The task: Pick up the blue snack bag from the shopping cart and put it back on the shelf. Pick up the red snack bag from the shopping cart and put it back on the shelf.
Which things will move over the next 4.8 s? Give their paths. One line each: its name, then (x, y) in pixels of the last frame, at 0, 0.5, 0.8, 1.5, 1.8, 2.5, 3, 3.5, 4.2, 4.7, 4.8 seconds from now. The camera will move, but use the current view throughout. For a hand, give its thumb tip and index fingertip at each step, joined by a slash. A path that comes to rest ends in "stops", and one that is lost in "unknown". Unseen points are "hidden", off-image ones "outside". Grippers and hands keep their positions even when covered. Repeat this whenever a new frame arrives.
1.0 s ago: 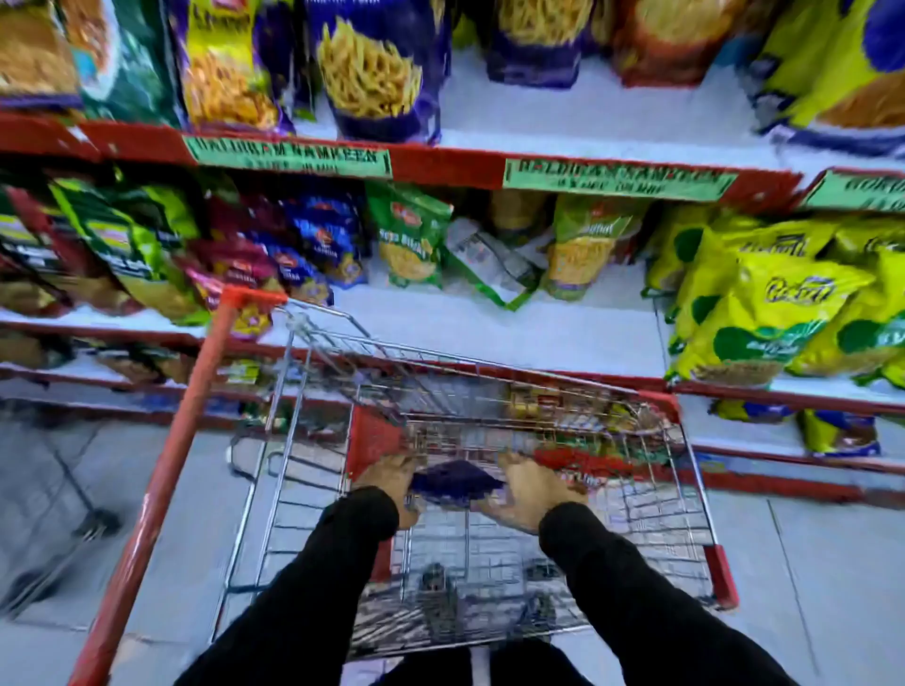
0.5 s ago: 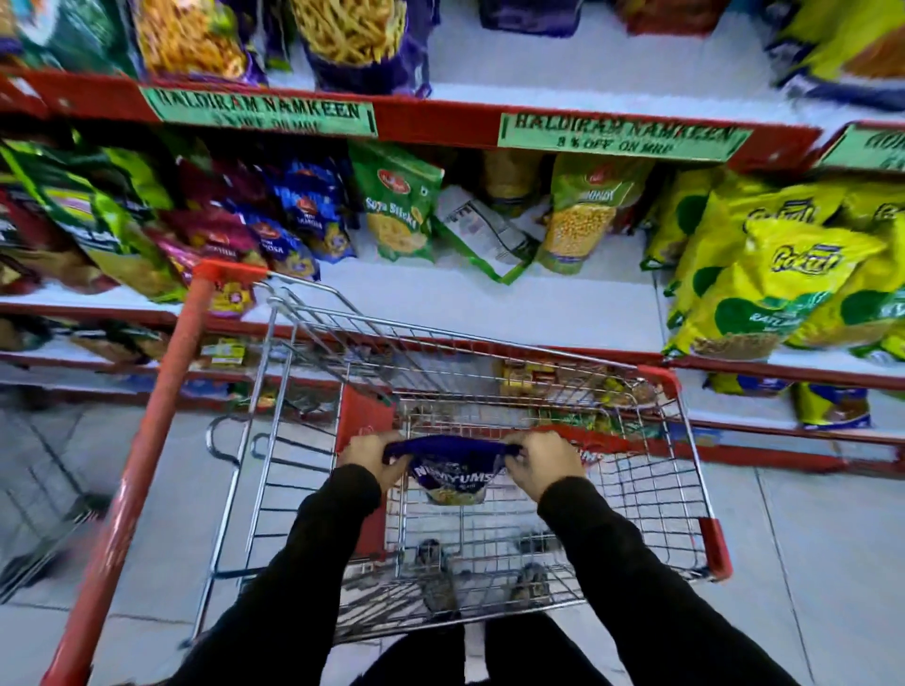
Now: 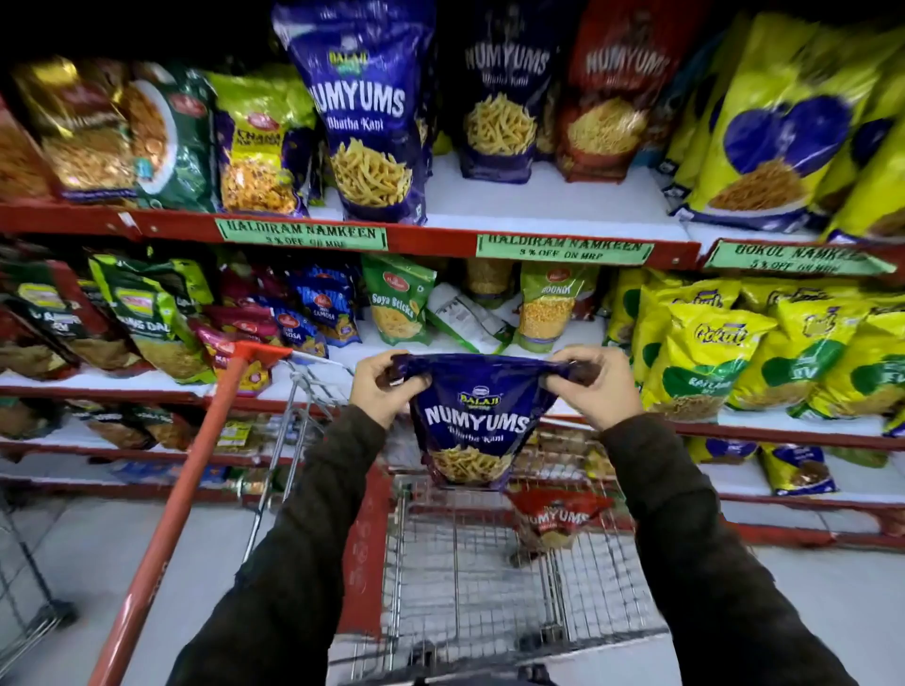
blue Numyums snack bag: (477, 421) (547, 152) (547, 118) (510, 106) (513, 109) (506, 121) stops
red Numyums snack bag: (557, 518) (557, 518) (557, 518) (557, 518) (557, 518) (557, 518) (557, 518) (564, 504) (701, 306) (711, 132) (696, 125)
left hand: (428, 382)/(423, 371) (500, 57)/(495, 61) (494, 13)/(486, 28) (456, 80)/(449, 136) (459, 125)/(469, 146) (472, 207)/(471, 191) (517, 493)/(510, 458) (520, 497)/(518, 491) (630, 250)/(638, 244) (668, 41)/(659, 56) (652, 35)/(626, 52)
right hand: (545, 381)/(545, 373) (627, 63)/(629, 72) (619, 5)/(633, 10) (547, 99)/(539, 131) (554, 125)/(537, 160) (576, 210)/(573, 209) (595, 489)/(603, 465) (608, 502)/(607, 499) (782, 274)/(801, 279) (787, 64)/(778, 73) (767, 56)/(771, 57)

